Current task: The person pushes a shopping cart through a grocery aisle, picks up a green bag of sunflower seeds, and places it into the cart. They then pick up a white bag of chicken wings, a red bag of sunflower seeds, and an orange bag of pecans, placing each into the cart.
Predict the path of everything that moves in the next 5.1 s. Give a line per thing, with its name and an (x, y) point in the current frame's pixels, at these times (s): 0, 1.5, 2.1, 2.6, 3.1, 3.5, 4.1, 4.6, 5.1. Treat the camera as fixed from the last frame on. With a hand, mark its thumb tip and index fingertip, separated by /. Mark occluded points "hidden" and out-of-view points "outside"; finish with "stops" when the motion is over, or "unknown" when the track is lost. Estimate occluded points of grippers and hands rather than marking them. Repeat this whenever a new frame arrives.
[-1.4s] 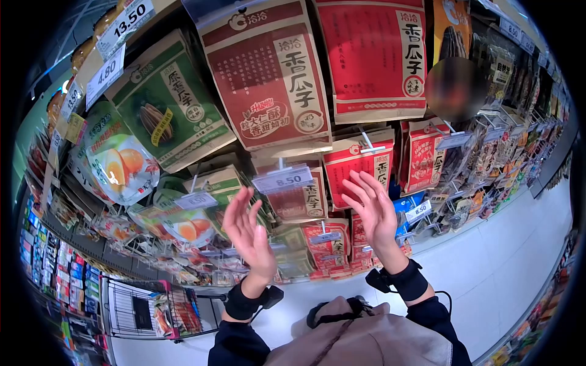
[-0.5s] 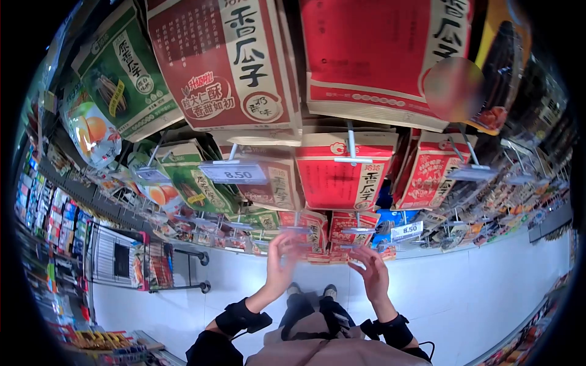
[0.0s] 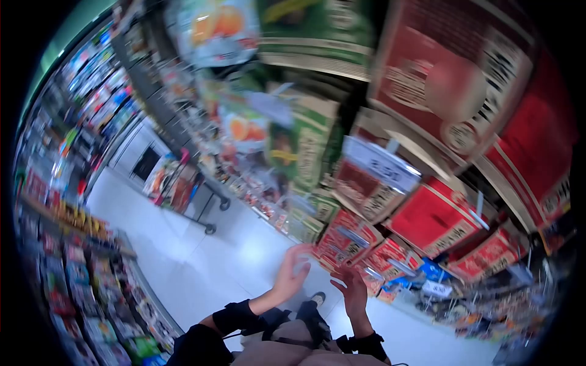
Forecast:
left hand: (308, 265)/(307, 246) (122, 292)/(117, 285) (105, 247)/(103, 242) (94, 225)/(93, 221) (93, 212)/(93, 207) (97, 191)/(97, 187) (109, 169)/(110, 165) (118, 163)/(120, 160) (120, 162)/(122, 159)
right hand: (357, 277)/(344, 268) (138, 268)/(139, 268) (124, 217)/(126, 219) (118, 202)/(119, 204) (113, 197)/(115, 198) (122, 180)/(124, 182) (134, 165)/(136, 167) (141, 167)/(143, 169) (159, 175)/(161, 177)

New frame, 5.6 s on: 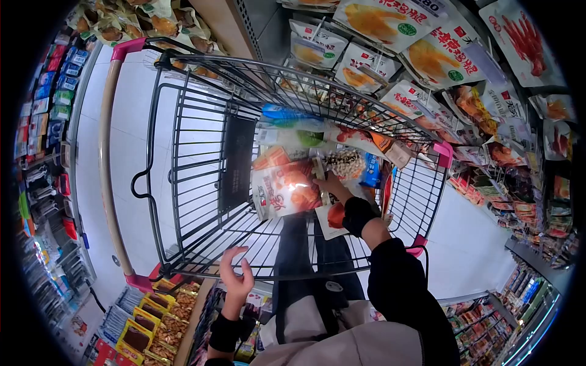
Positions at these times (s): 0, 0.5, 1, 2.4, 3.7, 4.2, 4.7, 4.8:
white bag of roasted chicken wings: (287, 189) (284, 190) (324, 211) hidden outside (490, 365) stops
right hand: (313, 180)/(318, 174) (307, 185)/(305, 178) (347, 207)/(347, 192) (488, 364)/(503, 335) (473, 360)/(487, 338) (477, 356)/(491, 331) stops

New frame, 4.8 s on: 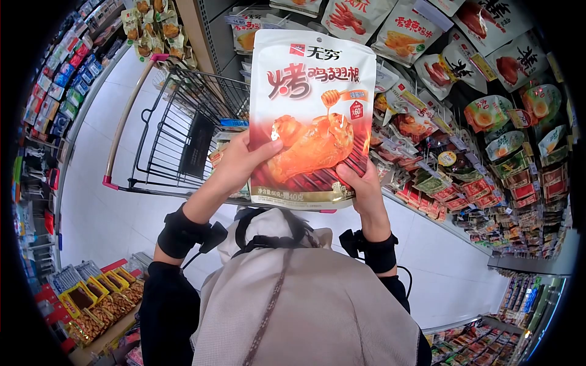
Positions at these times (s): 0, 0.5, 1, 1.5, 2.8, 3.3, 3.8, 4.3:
white bag of roasted chicken wings: (311, 119) (312, 120) (313, 121) (305, 124) (318, 143) (340, 144) (329, 165) (320, 161)
wire shopping cart with pink corners: (197, 137) (197, 137) (197, 137) (197, 137) (197, 137) (197, 137) (235, 143) (227, 142)
left hand: (279, 143)/(283, 133) (278, 143)/(285, 135) (279, 145)/(285, 136) (279, 152)/(277, 141) (294, 175)/(286, 167) (265, 172)/(267, 161) (208, 192)/(201, 192) (209, 200)/(196, 198)
right hand: (339, 167)/(338, 141) (341, 168)/(340, 142) (339, 172)/(338, 144) (332, 177)/(332, 148) (331, 177)/(331, 164) (346, 168)/(347, 161) (332, 178)/(335, 174) (325, 173)/(327, 169)

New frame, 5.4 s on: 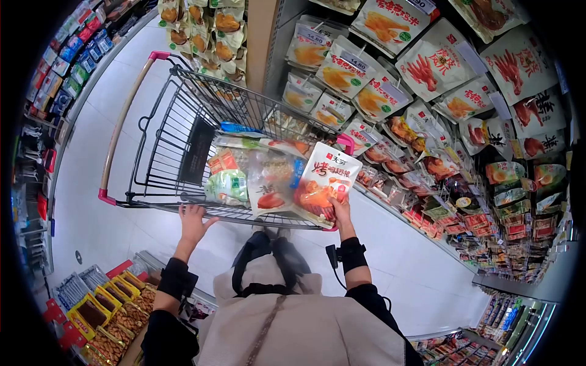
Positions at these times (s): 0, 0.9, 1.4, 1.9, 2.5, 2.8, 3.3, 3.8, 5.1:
white bag of roasted chicken wings: (327, 184) (327, 188) (392, 241) (424, 279) (433, 267) (437, 241) (433, 226) (431, 211) (404, 207)
wire shopping cart with pink corners: (229, 154) (215, 151) (233, 162) stops
left hand: (217, 219)/(204, 214) (190, 210)/(181, 206) (290, 217)/(285, 204) (402, 285)/(405, 272) (424, 276)/(418, 275) (428, 247)/(421, 250) (423, 229)/(418, 232) (426, 218)/(421, 221) (402, 219)/(403, 223)
right hand: (330, 197)/(338, 191) (332, 203)/(331, 199) (392, 259)/(391, 252) (419, 295)/(419, 292) (428, 285)/(429, 276) (438, 260)/(435, 254) (437, 241)/(433, 236) (449, 229)/(444, 224) (445, 177)/(447, 173)

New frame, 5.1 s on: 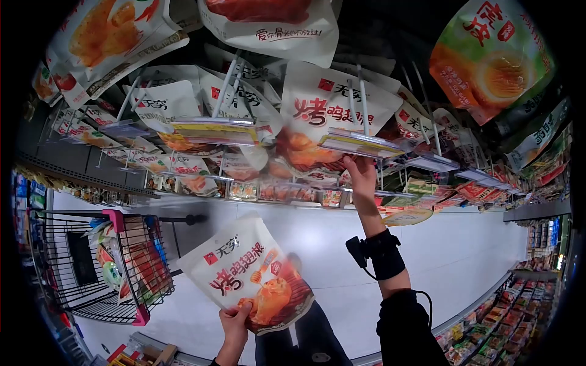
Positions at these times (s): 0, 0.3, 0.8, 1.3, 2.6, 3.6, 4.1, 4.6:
white bag of roasted chicken wings: (249, 274) (245, 271) (245, 267) (260, 256) (332, 185) (337, 162) (341, 152) (336, 134)
white bag of roasted chicken wings: (332, 119) (332, 117) (329, 113) (326, 112) (318, 67) stops
left hand: (247, 302)/(247, 311) (242, 301)/(241, 307) (244, 295)/(244, 294) (260, 287)/(261, 287) (268, 261)/(263, 245) (278, 255)/(274, 240) stops
right hand: (346, 160)/(352, 146) (338, 156)/(342, 142) (335, 140)/(344, 136) (340, 151)/(350, 144) (339, 222)/(351, 206) (343, 206)/(348, 191) (351, 191)/(356, 179) (344, 171)/(350, 159)

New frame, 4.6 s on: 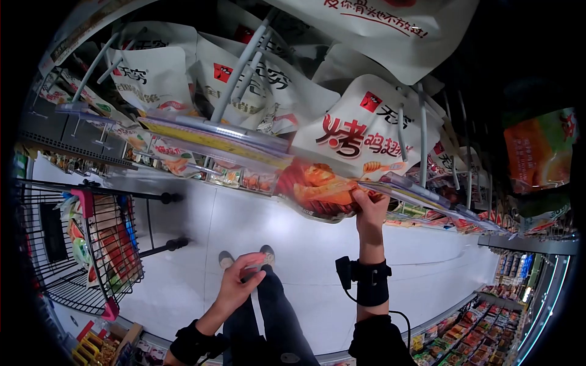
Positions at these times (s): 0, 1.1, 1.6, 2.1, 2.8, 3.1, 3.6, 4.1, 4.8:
left hand: (263, 274)/(261, 256) (265, 283)/(264, 265) (259, 284)/(246, 258) (231, 330)/(214, 304) outside outside outside unknown
right hand: (354, 191)/(361, 177) (363, 196)/(373, 179) (337, 262)/(338, 236) (343, 313)/(340, 282) outside outside outside outside (95, 364)/(93, 358)

